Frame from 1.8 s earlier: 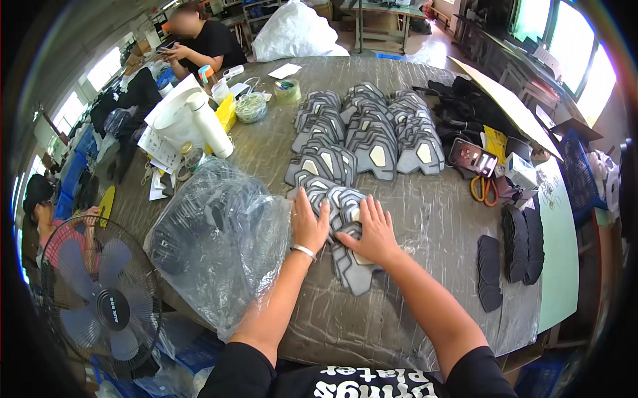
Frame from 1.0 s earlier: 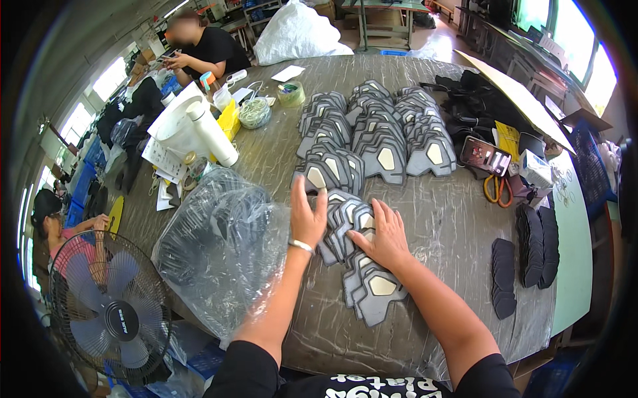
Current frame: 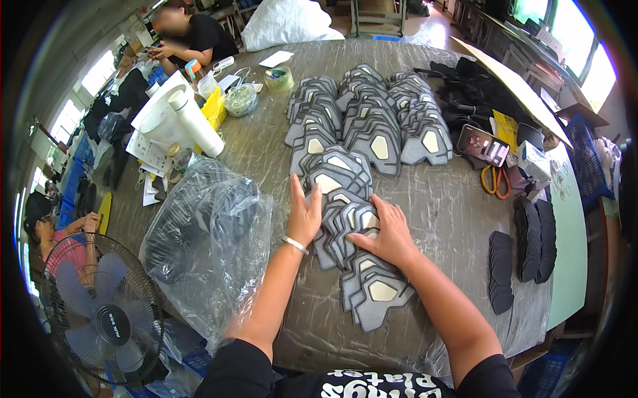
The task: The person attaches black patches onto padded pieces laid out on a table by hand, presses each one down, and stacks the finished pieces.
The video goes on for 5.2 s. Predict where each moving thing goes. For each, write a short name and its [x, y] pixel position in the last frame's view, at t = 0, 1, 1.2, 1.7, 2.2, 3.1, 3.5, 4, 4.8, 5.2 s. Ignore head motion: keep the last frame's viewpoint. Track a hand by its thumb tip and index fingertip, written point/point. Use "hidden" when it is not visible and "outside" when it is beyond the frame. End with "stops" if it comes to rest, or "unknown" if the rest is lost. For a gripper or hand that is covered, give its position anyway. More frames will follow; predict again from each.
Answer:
grey padded piece: [380, 298] [396, 327] [400, 328] [417, 335] [416, 341] [416, 341] [416, 341] [421, 336] [430, 338] [430, 336]
black patch: [501, 299] [501, 299] [501, 299] [499, 295] [501, 295] [422, 354] [430, 335] [457, 306] [433, 333] [430, 331]
stack of grey padded pieces: [347, 229] [362, 238] stops
left hand: [319, 188]/[293, 175] [385, 323]/[371, 290] [391, 352]/[397, 320] [410, 355]/[423, 332] [472, 311]/[482, 293] [402, 348]/[401, 339] [394, 368]/[405, 349] [415, 373]/[428, 357] [402, 356]/[411, 339] [403, 356]/[411, 338]
right hand: [351, 238]/[376, 196] [392, 329]/[406, 292] [401, 336]/[413, 304] [489, 305]/[497, 295] [497, 298]/[496, 297] [427, 355]/[429, 358] [440, 342]/[433, 349] [466, 312]/[459, 316] [443, 337]/[441, 342] [440, 336]/[438, 341]

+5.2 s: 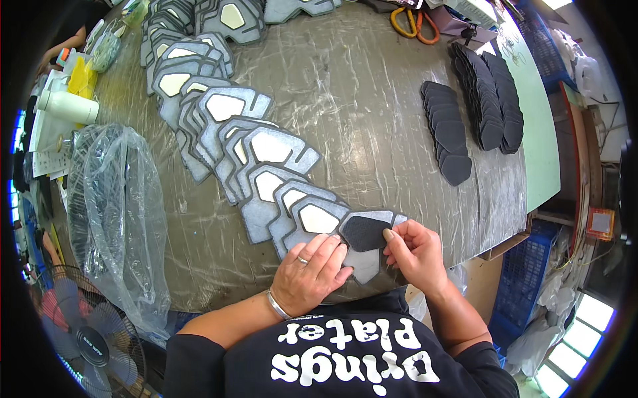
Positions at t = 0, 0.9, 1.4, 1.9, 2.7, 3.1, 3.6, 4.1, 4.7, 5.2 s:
grey padded piece: [369, 242] [369, 242] [369, 242] [369, 242] [369, 242] [369, 242] [369, 242] [279, 253] [186, 252] [186, 252]
black patch: [365, 233] [365, 232] [367, 230] [363, 230] [363, 230] [363, 230] [363, 230] [264, 244] [180, 241] [180, 241]
grey padded piece: [316, 226] [316, 226] [316, 226] [316, 226] [316, 226] [316, 226] [316, 226] [320, 227] [332, 222] [369, 238]
grey padded piece: hidden hidden hidden hidden hidden hidden hidden [296, 202] [303, 213] [318, 208]
left hand: [345, 269]/[344, 244] [345, 266]/[354, 236] [344, 263]/[354, 233] [337, 272]/[345, 241] [337, 272]/[344, 238] [342, 264]/[345, 231] [345, 255]/[348, 222] [258, 245]/[242, 212] [312, 255]/[311, 215] [333, 268]/[338, 236]
right hand: [386, 234]/[386, 242] [380, 232]/[383, 238] [380, 231]/[394, 238] [358, 274]/[359, 236] [368, 258]/[368, 236] [360, 237]/[355, 215] [366, 233]/[375, 196] [337, 245]/[340, 205] [329, 242]/[333, 187] [439, 179]/[450, 166]

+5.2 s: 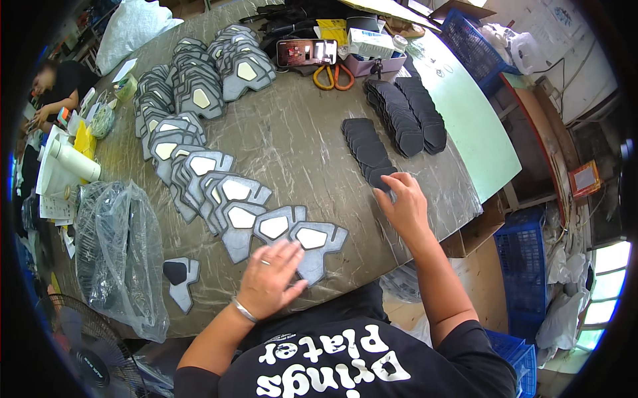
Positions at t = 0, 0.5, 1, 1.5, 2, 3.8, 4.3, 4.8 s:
black patch: [383, 179] [386, 177] [431, 158] [331, 252] [318, 240] [315, 235] stops
left hand: [303, 283]/[299, 253] [339, 256]/[340, 227] [366, 209]/[367, 182] [315, 255]/[317, 255] [312, 278]/[310, 263] [309, 272]/[311, 243] [310, 274]/[313, 246] [321, 268]/[316, 238]
right hand: [377, 192]/[384, 179] [380, 194]/[383, 195] [437, 165]/[433, 164] [348, 252]/[353, 237] [336, 243]/[341, 255] [333, 280]/[328, 246] [328, 284]/[321, 249] [327, 250]/[320, 226]

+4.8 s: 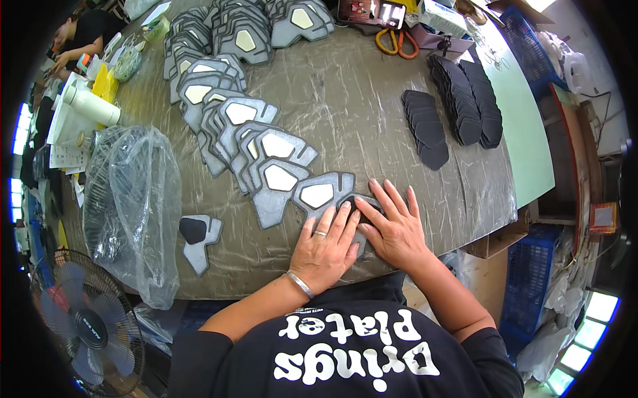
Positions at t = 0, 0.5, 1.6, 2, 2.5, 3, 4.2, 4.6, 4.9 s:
grey padded piece: [361, 219] [377, 226] [199, 242] stops
black patch: [357, 208] [374, 220] [193, 234] stops
grey padded piece: [320, 198] [320, 198] [321, 205] [335, 207] [345, 216] stops
black patch: [434, 155] [434, 155] [429, 135] [477, 140] [346, 214] [352, 214] [340, 211] [336, 208] [336, 208]
left hand: [353, 245]/[355, 213] [367, 241]/[361, 205] [324, 244]/[323, 219] [339, 252]/[337, 226] [337, 234]/[332, 231] [332, 246]/[325, 231] [334, 249]/[337, 217] [335, 246]/[336, 214] [332, 248]/[332, 213]
right hand: [363, 227]/[361, 200] [392, 225]/[397, 206] [437, 132]/[434, 135] [489, 154]/[483, 148] [350, 249]/[349, 232] [369, 217]/[378, 226] [359, 216]/[370, 223] [347, 234]/[345, 207] [347, 242]/[339, 207]

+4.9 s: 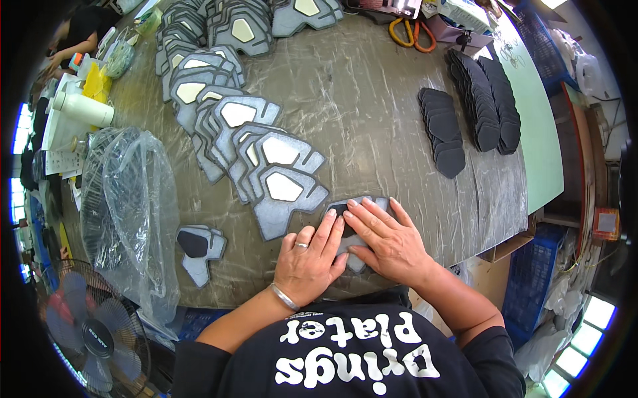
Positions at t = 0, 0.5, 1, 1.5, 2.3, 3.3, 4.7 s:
grey padded piece: [356, 227] [356, 227] [356, 227] [299, 256] [202, 254] stops
black patch: [344, 218] [344, 218] [344, 218] [293, 245] [195, 246] stops
grey padded piece: [285, 197] [285, 197] [285, 197] [285, 197] [360, 212] [370, 231] [370, 231]
grey padded piece: hidden hidden hidden hidden [312, 173] [324, 185] [324, 186]
cream pentagonal pad: hidden hidden hidden hidden [313, 164] [323, 176] [321, 157]
grey padded piece: hidden hidden hidden hidden [283, 169] [288, 188] [286, 185]
left hand: [339, 255]/[340, 220] [335, 261]/[337, 232] [338, 255]/[338, 226] [281, 251]/[262, 218] [325, 190]/[293, 144] [322, 226]/[321, 205] [331, 231]/[329, 205]
right hand: [355, 250]/[348, 213] [363, 259]/[358, 231] [362, 249]/[359, 220] [318, 237]/[319, 213] [380, 218]/[378, 173] [340, 191]/[341, 170] [333, 160]/[333, 161]

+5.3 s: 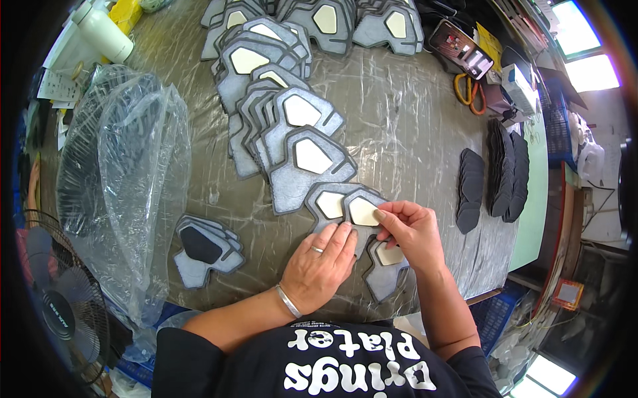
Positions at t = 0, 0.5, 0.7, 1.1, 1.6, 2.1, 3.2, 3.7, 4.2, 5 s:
grey padded piece: [365, 217] [365, 217] [365, 217] [365, 217] [365, 217] [365, 217] [365, 217] [364, 217] [381, 232] [384, 230]
cream pentagonal pad: [365, 212] [365, 213] [364, 213] [363, 212] [359, 214] [359, 213] [347, 205] [357, 205] [378, 221] [386, 224]
right hand: [377, 211]/[375, 212] [378, 212]/[376, 212] [376, 213]/[375, 214] [386, 217]/[384, 215] [375, 220]/[378, 217] [374, 220]/[379, 216] [333, 277]/[359, 212] [365, 224]/[388, 185] [399, 232]/[404, 213] [398, 226]/[396, 226]

